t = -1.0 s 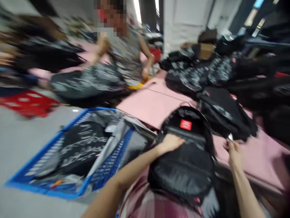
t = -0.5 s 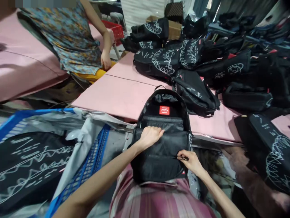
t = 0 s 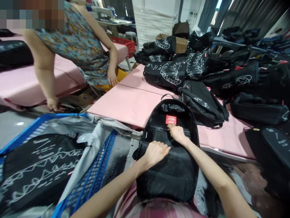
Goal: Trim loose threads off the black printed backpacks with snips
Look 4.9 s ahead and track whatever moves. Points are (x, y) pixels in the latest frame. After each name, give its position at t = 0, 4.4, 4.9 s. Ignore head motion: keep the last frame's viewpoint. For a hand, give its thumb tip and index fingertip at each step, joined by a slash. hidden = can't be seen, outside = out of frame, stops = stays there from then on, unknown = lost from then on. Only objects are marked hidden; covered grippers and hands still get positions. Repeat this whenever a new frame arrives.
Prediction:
black printed backpack: (169, 151) hidden (187, 116)

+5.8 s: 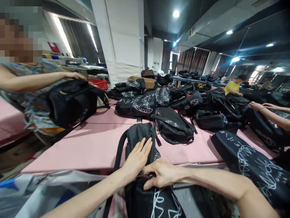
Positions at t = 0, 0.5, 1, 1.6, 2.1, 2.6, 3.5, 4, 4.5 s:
black printed backpack: (147, 173) (154, 181) (157, 179) (151, 178) (120, 193) (147, 168) (123, 186) (124, 189) (127, 186)
small thread snips: (149, 175) (166, 173) (169, 206) (165, 191) hidden hidden (133, 203) (142, 213) (140, 214)
left hand: (146, 160)/(152, 144) (150, 202)/(147, 185) (144, 203)/(152, 206) (150, 186)/(148, 192) (85, 210)/(91, 211) (114, 169)/(116, 168) (131, 172)/(145, 160) (119, 191)/(121, 195) outside
right hand: (145, 190)/(148, 184) (159, 185)/(159, 177) (167, 197)/(167, 200) (159, 186)/(155, 189) (156, 161)/(152, 160) (171, 166)/(165, 154) (139, 200)/(131, 206) (146, 204)/(134, 211) outside

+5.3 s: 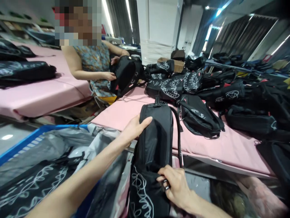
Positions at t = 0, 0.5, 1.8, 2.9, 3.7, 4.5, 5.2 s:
black printed backpack: (153, 159) (172, 128) (175, 121) (177, 120) (181, 112) (183, 116) (178, 119)
small thread snips: (165, 184) hidden (215, 119) (220, 92) (212, 96) (221, 82) (180, 77)
left hand: (150, 121)/(148, 120) (164, 125)/(161, 115) (169, 121)/(171, 122) (173, 99)/(170, 100) (194, 111)/(192, 97) (197, 112)/(189, 92) (191, 128)/(186, 114)

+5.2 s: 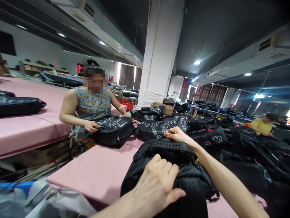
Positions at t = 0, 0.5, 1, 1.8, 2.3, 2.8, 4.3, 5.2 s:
black printed backpack: (169, 180) (176, 190) (174, 188) (175, 188) (170, 192) (165, 191) stops
small thread snips: (169, 132) (173, 133) (173, 134) (188, 136) (180, 148) (170, 142) (177, 143) (171, 146)
left hand: (182, 194)/(176, 174) (176, 162)/(177, 149) (166, 161)/(166, 165) (168, 140)/(166, 147) (171, 148)/(166, 151) (166, 142)/(162, 149) (160, 147)/(164, 149) (159, 144)/(161, 149)
right hand: (162, 135)/(169, 138) (165, 137)/(170, 140) (167, 142)/(171, 144) (181, 143)/(186, 149) (175, 151)/(171, 145) (170, 142)/(165, 145) (170, 147)/(169, 148) (173, 146)/(174, 145)

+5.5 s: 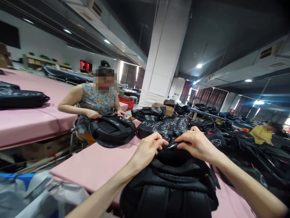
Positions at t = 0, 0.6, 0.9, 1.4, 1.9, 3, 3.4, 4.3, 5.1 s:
black printed backpack: (169, 185) (168, 185) (167, 185) (170, 186) (173, 187) (173, 191) (177, 191) (182, 190) (179, 193)
small thread snips: (172, 145) (168, 144) (166, 144) (184, 143) (189, 144) (199, 148) (201, 149) (195, 148) (189, 151)
left hand: (163, 140)/(164, 145) (162, 140)/(159, 145) (162, 140)/(160, 145) (176, 155)/(181, 154) (174, 143)/(171, 147) (188, 154)/(189, 157) (187, 148)/(185, 155) (179, 149)/(180, 153) (180, 150)/(181, 154)
right hand: (177, 144)/(175, 145) (172, 144)/(171, 143) (169, 144)/(170, 144) (183, 150)/(186, 157) (186, 147)/(185, 143) (194, 158)/(199, 163) (195, 157)/(204, 162) (197, 152)/(195, 145) (194, 150)/(193, 152)

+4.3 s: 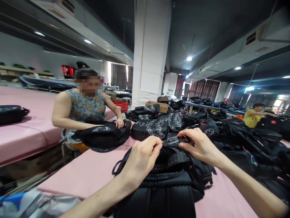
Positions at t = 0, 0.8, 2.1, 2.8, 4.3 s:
black printed backpack: (162, 185) (157, 189) (156, 181) (158, 183) (159, 191)
small thread snips: (178, 140) (169, 145) (179, 139) (179, 139) (176, 147)
left hand: (160, 144)/(162, 148) (160, 145)/(162, 149) (120, 129)/(120, 124) unknown
right hand: (179, 145)/(177, 138) (174, 144)/(174, 145) (175, 149)/(179, 152) (175, 150)/(179, 153) (168, 152)/(167, 151)

